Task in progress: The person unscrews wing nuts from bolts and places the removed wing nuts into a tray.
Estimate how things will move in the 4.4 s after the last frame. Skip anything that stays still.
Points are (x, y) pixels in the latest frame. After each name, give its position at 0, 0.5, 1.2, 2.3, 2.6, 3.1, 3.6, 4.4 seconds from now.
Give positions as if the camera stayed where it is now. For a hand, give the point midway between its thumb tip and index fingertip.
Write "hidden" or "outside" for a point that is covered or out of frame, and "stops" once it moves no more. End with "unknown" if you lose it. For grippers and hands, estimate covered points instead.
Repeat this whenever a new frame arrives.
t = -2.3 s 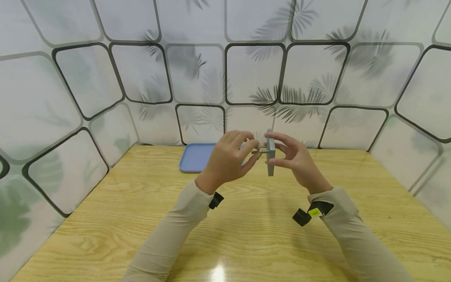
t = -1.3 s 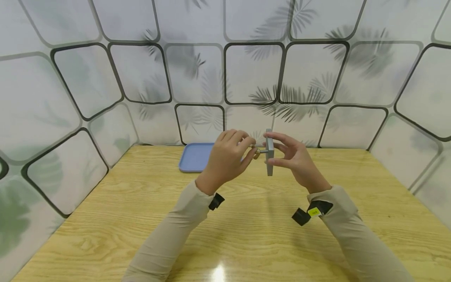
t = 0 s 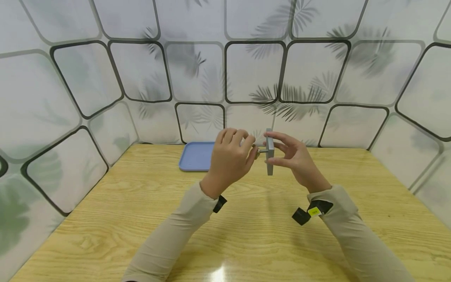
left hand: (253, 143) (258, 150) (257, 144) (257, 147) (256, 144) (259, 152) (256, 146) (258, 153)

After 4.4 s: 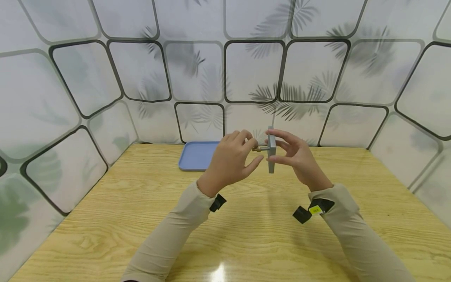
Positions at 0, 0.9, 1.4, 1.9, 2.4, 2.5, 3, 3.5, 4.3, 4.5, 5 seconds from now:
left hand: (258, 152) (252, 143) (257, 149) (255, 143) (258, 150) (257, 150) (254, 143) (258, 151) (258, 148) (258, 150) (257, 144)

